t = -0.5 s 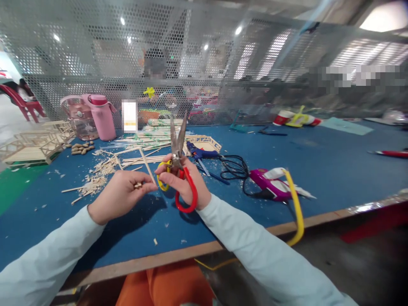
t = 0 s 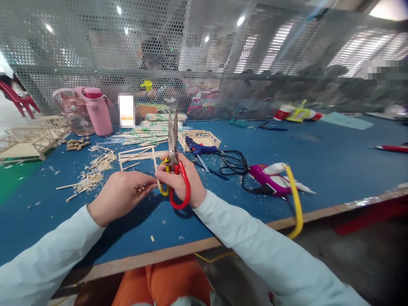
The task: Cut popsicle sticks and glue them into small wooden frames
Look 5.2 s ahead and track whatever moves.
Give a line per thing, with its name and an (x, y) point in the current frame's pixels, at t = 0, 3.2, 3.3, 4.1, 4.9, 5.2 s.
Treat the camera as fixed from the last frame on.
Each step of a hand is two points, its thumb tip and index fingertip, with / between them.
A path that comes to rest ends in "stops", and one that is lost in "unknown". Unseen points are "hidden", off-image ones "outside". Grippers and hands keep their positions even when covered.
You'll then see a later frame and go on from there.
red and yellow handled scissors: (173, 162) (185, 199) (186, 197) (196, 139) (182, 151) (184, 150)
rectangular wooden stick frame: (138, 167) hidden hidden (145, 156) (154, 166) (156, 167)
right hand: (155, 175)/(162, 159) (179, 211)/(189, 205) (179, 210)/(189, 202) (182, 154)/(181, 140) (168, 163)/(172, 155) (169, 161)/(175, 153)

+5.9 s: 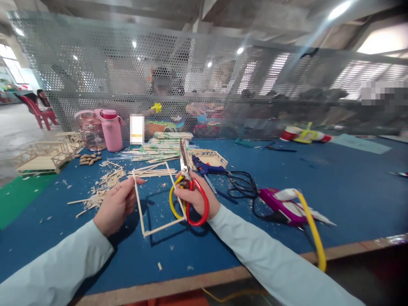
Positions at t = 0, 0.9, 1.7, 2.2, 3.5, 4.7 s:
red and yellow handled scissors: (187, 177) (170, 192) (169, 196) (176, 193) (190, 171) (249, 211)
rectangular wooden stick frame: (159, 197) (155, 190) (154, 188) (154, 187) (156, 187) (152, 184)
left hand: (136, 176)/(143, 182) (146, 194)/(149, 197) (149, 201)/(158, 203) (147, 197)/(155, 200) (126, 172)/(128, 181) (123, 172)/(126, 180)
right hand: (174, 191)/(177, 179) (183, 199)/(171, 186) (183, 201)/(169, 189) (183, 195)/(174, 187) (182, 173)/(180, 174) (262, 224)/(254, 211)

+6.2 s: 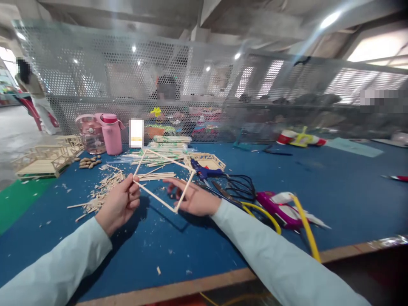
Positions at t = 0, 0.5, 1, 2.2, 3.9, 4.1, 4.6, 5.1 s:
rectangular wooden stick frame: (163, 179) (170, 164) (166, 163) (164, 162) (163, 163) stops
left hand: (133, 173)/(136, 180) (152, 179)/(152, 189) (140, 170)/(144, 177) (98, 155)/(106, 162) unknown
right hand: (175, 205)/(164, 183) (162, 178)/(157, 180) (167, 177)/(161, 182) (183, 163)/(180, 172) (182, 163)/(179, 174) (181, 164)/(179, 174) (182, 163)/(181, 174) (179, 166)/(177, 176)

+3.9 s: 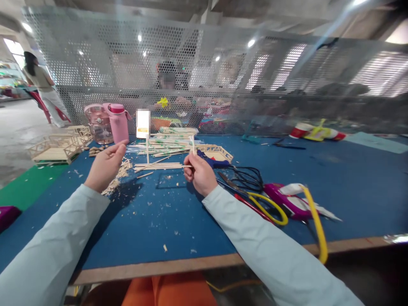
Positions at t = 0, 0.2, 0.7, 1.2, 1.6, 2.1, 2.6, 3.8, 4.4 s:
rectangular wooden stick frame: (170, 151) (169, 151) (170, 151) (168, 152) (169, 150) (151, 148) (160, 152) (165, 192) (153, 178)
right hand: (189, 151)/(186, 163) (189, 152)/(186, 163) (189, 152)/(188, 163) (186, 154)/(184, 165) (187, 153)/(183, 164) (180, 155)/(164, 168) (165, 172)/(163, 171) (184, 179)/(171, 162) (194, 153)/(193, 167)

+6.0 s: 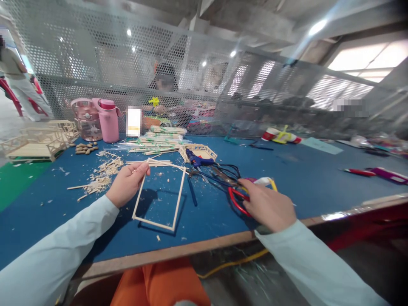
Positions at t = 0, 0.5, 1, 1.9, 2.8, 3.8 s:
red and yellow handled scissors: (232, 184) (224, 193) (196, 182) (199, 188) (195, 190) (192, 191)
rectangular wooden stick frame: (160, 196) (161, 200) (163, 204) (164, 206) (168, 207) (171, 196)
left hand: (151, 162)/(148, 176) (153, 165)/(150, 180) (156, 167)/(153, 183) (156, 168)/(154, 184) (158, 169)/(155, 185) (154, 169)/(156, 182)
right hand: (250, 196)/(238, 181) (219, 201)/(218, 194) (190, 196)/(201, 195) (194, 202)/(202, 195) (193, 204)/(208, 200) (205, 207)/(198, 194)

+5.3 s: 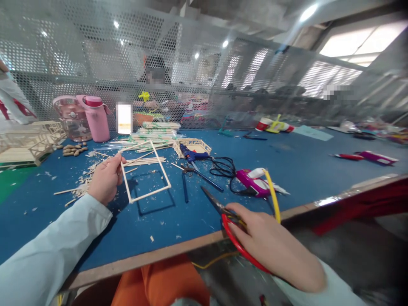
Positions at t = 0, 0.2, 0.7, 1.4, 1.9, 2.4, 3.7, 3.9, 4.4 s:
red and yellow handled scissors: (225, 212) (214, 205) (215, 187) (216, 184) stops
rectangular wooden stick frame: (145, 172) (144, 174) (149, 177) (140, 166) (152, 158) (151, 168) (148, 200) (152, 201) (152, 201)
left hand: (124, 152)/(125, 163) (125, 153)/(125, 163) (130, 156)/(130, 167) (120, 151)/(126, 154) (137, 172)/(136, 180) (133, 178)/(130, 190) (125, 172)/(123, 188) (118, 170)/(120, 176) (130, 185)/(129, 186)
right hand: (231, 212)/(224, 211) (224, 210)/(214, 205) (221, 194)/(216, 187) (153, 173)/(153, 181) (163, 163)/(157, 171) (164, 166)/(160, 171) (164, 177)/(168, 178) (170, 175)/(168, 176) (187, 189)/(185, 187)

